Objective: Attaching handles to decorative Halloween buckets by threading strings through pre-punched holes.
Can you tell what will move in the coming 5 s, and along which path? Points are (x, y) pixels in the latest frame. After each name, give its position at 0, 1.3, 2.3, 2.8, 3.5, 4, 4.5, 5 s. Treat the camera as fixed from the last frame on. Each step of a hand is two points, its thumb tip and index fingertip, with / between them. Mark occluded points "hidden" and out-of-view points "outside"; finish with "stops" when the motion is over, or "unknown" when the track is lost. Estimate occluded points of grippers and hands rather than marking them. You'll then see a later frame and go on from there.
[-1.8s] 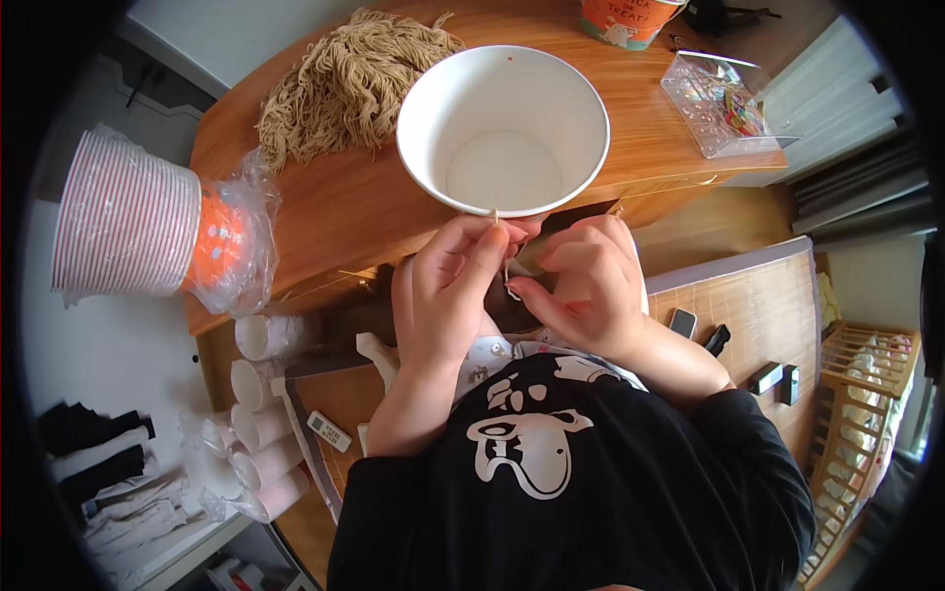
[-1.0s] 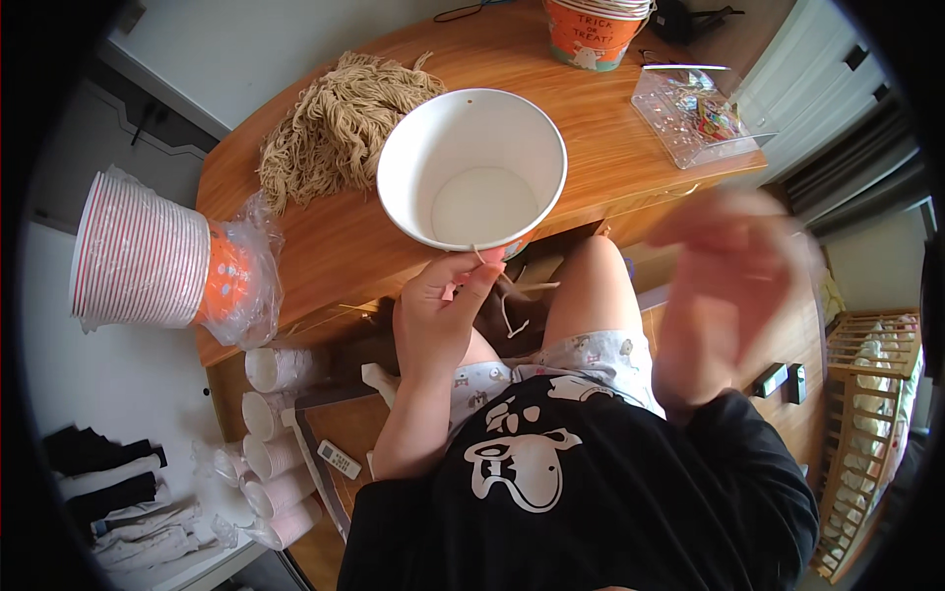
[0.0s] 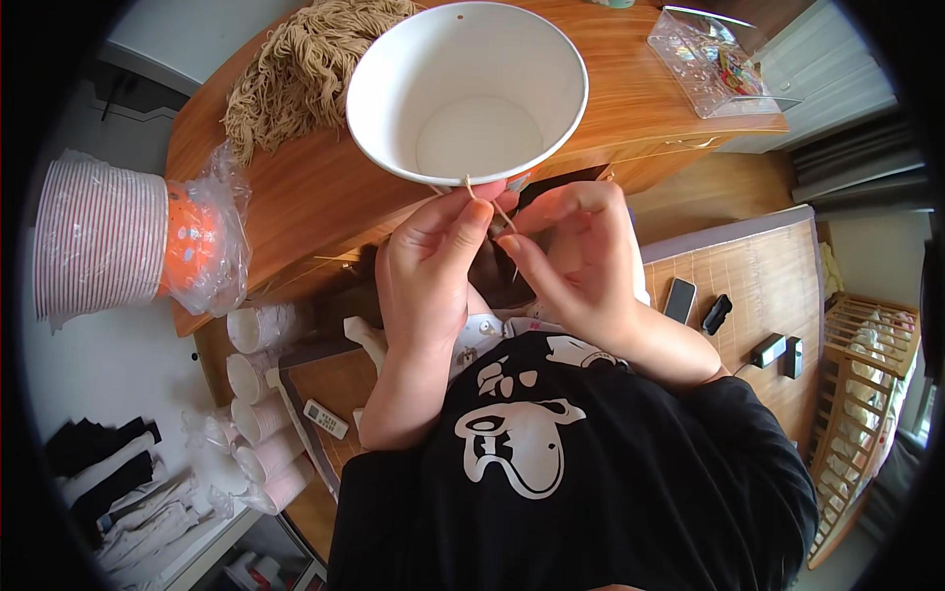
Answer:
tan twine string: (502, 219) (499, 229) (454, 204) (459, 206) (459, 211) (458, 210) (462, 215) (463, 216)
left hand: (484, 208)/(491, 183) (502, 251)/(505, 210) (464, 217)/(452, 205) (468, 225)/(454, 214) (464, 227)/(448, 217) stops
right hand: (505, 245)/(548, 201) (523, 235)/(545, 226) (480, 209)/(455, 195) (485, 215)/(465, 202) (487, 206)/(457, 188) (483, 200)/(497, 191) (483, 191)/(492, 184) (477, 200)/(483, 190)

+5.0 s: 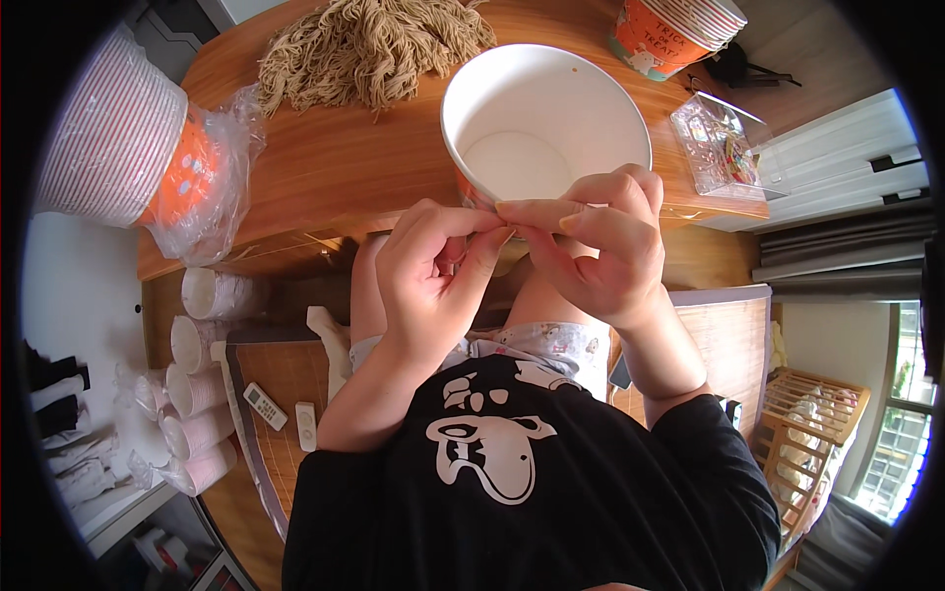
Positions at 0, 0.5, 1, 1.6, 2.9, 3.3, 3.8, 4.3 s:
orange Halloween paper bucket with white interior: (543, 130) (543, 130) (543, 130) (543, 130) (550, 151) (550, 144) (554, 152) (558, 154)
tan twine string: (511, 228) (512, 229) (510, 216) (521, 223) (558, 233) (556, 236) (559, 253) (563, 262)
left hand: (503, 231)/(491, 227) (501, 229)/(492, 226) (498, 222)/(492, 220) (489, 227)/(492, 203) (524, 216)/(540, 206) (527, 219)/(556, 199) (534, 231)/(560, 224) (536, 236)/(561, 227)
right hand: (522, 217)/(556, 209) (525, 231)/(551, 199) (537, 209)/(569, 190) (538, 223)/(580, 182) (563, 254)/(624, 258) (572, 254)/(635, 252) (574, 268)/(632, 263) (581, 281)/(645, 272)

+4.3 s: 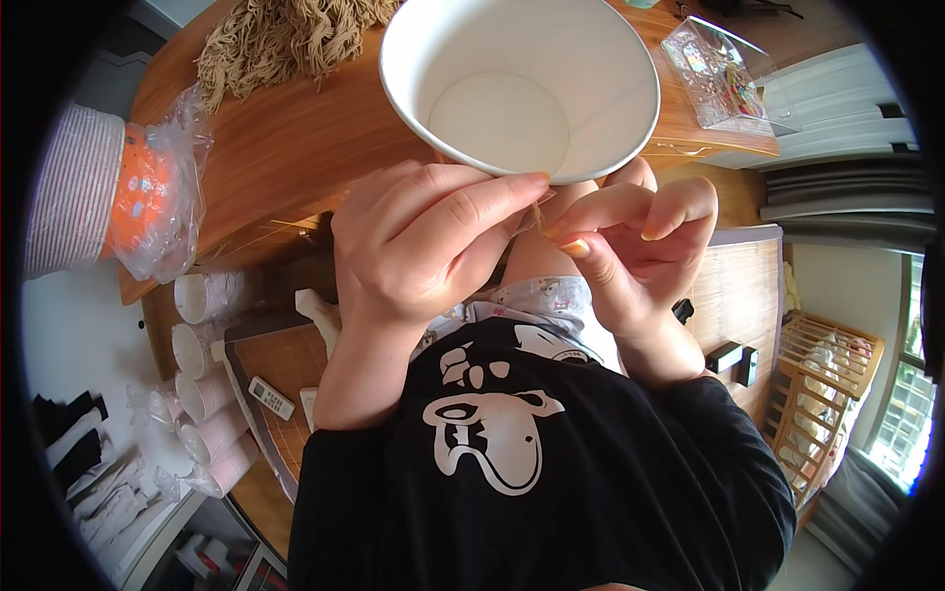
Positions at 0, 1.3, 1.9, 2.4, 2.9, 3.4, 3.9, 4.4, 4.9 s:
orange Halloween paper bucket with white interior: (518, 86) (528, 76) (523, 69) (564, 256) (536, 330) (545, 307) (489, 330) (487, 345) (434, 328)
tan twine string: (537, 219) (539, 244) (514, 251) (556, 331) (548, 294) (561, 350) (482, 331) (453, 332) (414, 365)
left hand: (503, 189)/(530, 175) (517, 210)/(534, 204) (498, 189)/(514, 171) (402, 354)/(398, 301) (315, 347)/(339, 276) (460, 354)/(503, 345) (388, 312)/(401, 314) (346, 342)/(362, 374) (423, 421)/(439, 441)
right hand: (563, 241)/(645, 224) (530, 293)/(541, 292) (509, 320)/(518, 309) (699, 343)/(679, 324) (596, 351)/(587, 338) (532, 433)/(509, 373) (480, 436)/(470, 400) (468, 431)/(452, 379) (479, 397)/(483, 376)

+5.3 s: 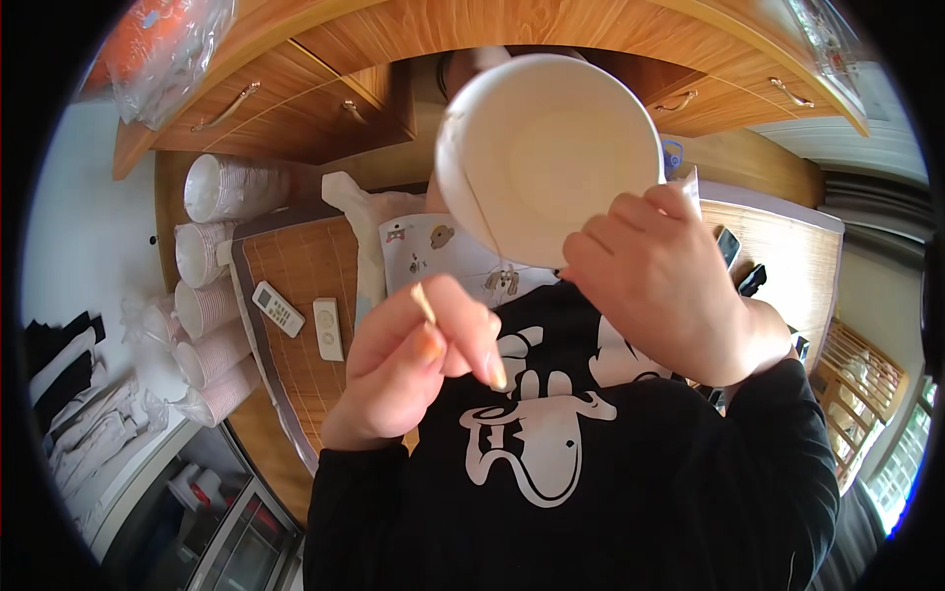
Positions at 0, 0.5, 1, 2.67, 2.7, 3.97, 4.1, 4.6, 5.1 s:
orange Halloween paper bucket with white interior: (549, 160) (584, 220) (580, 216) (545, 224) (546, 226) (520, 176) (538, 164) (559, 154) (557, 151)
tan twine string: (480, 214) (664, 300) (564, 213) (500, 303) (500, 305) (580, 254) (578, 237) (595, 226) (597, 231)
left hand: (409, 334)/(480, 364) (527, 537)/(495, 541) (496, 305)/(491, 335) (462, 274)/(456, 265) (462, 273)/(455, 264) (522, 251)/(528, 238) (541, 248)/(550, 238) (569, 233)/(577, 222) (571, 241)/(584, 226)
right hand: (586, 267)/(593, 261) (522, 285)/(508, 182) (616, 324)/(626, 275) (563, 295)/(559, 272) (563, 297)/(560, 272) (591, 206)/(585, 203) (603, 179)/(590, 182) (602, 150)/(585, 163) (593, 151)/(577, 161)

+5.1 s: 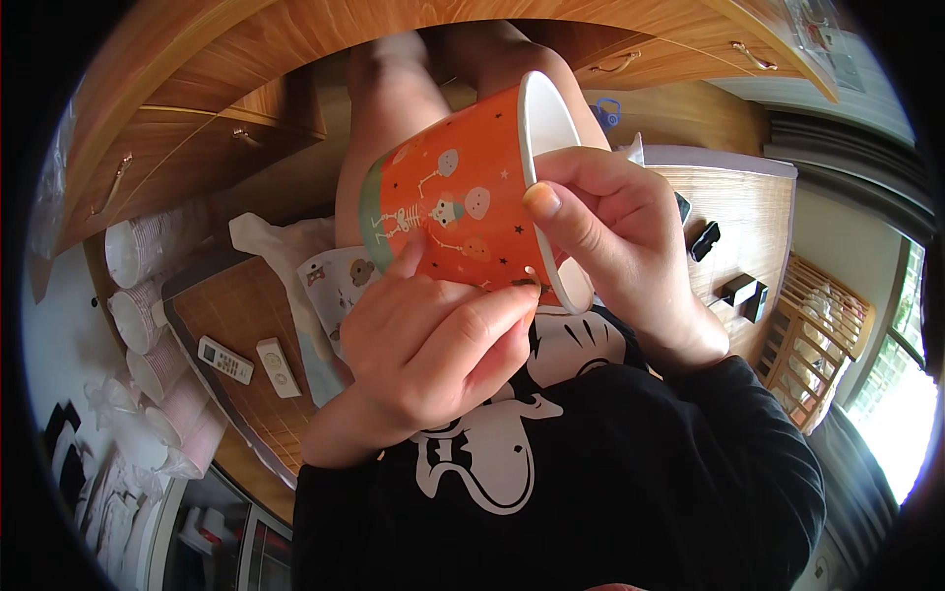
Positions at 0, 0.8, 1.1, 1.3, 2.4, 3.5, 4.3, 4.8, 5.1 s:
orange Halloween paper bucket with white interior: (475, 192) (476, 194) (473, 193) (474, 195) (480, 179) (455, 143) (439, 147) (418, 128) (424, 126)
tan twine string: (537, 288) (511, 283) (505, 283) (510, 292) (570, 168) (582, 140) (564, 127) (548, 118) (545, 134)
left hand: (507, 300)/(521, 290) (486, 288)/(493, 282) (476, 290)/(480, 280) (485, 297)/(489, 289) (457, 292)/(452, 285) (464, 282)/(462, 239) (472, 285)/(453, 289) (452, 244)/(405, 259) (449, 240)/(411, 260)
right hand: (524, 200)/(504, 199) (517, 213)/(500, 205) (515, 215)/(494, 208) (510, 217)/(493, 207) (489, 277)/(460, 229) (518, 277)/(522, 265) (517, 242)/(526, 220) (549, 214)/(528, 179) (527, 201)/(521, 203)

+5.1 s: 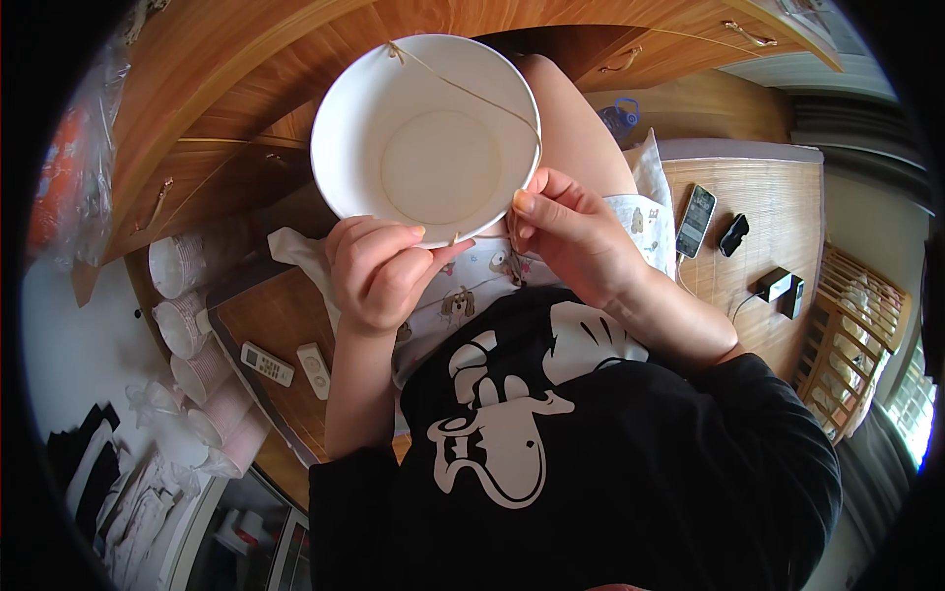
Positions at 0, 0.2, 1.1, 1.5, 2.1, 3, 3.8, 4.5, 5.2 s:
orange Halloween paper bucket with white interior: (425, 140) (416, 136) (456, 119) (443, 122) (397, 136) (399, 133) (414, 134) (290, 158) hidden
tan twine string: (536, 136) (517, 155) (518, 155) (506, 159) (436, 177) (455, 178) (485, 176) (524, 143) hidden
left hand: (461, 242)/(422, 259) (433, 234)/(420, 242) (429, 247)/(408, 252) (466, 263)/(460, 250) (393, 257)/(395, 247) (416, 251)/(402, 242) (453, 259)/(431, 249) (370, 448)/(468, 404) outside
right hand: (523, 200)/(520, 203) (522, 214)/(529, 218) (511, 246)/(497, 226) (506, 245)/(497, 224) (484, 304)/(481, 296) (472, 305)/(473, 286) (495, 291)/(498, 258) (543, 304)/(596, 306) unknown

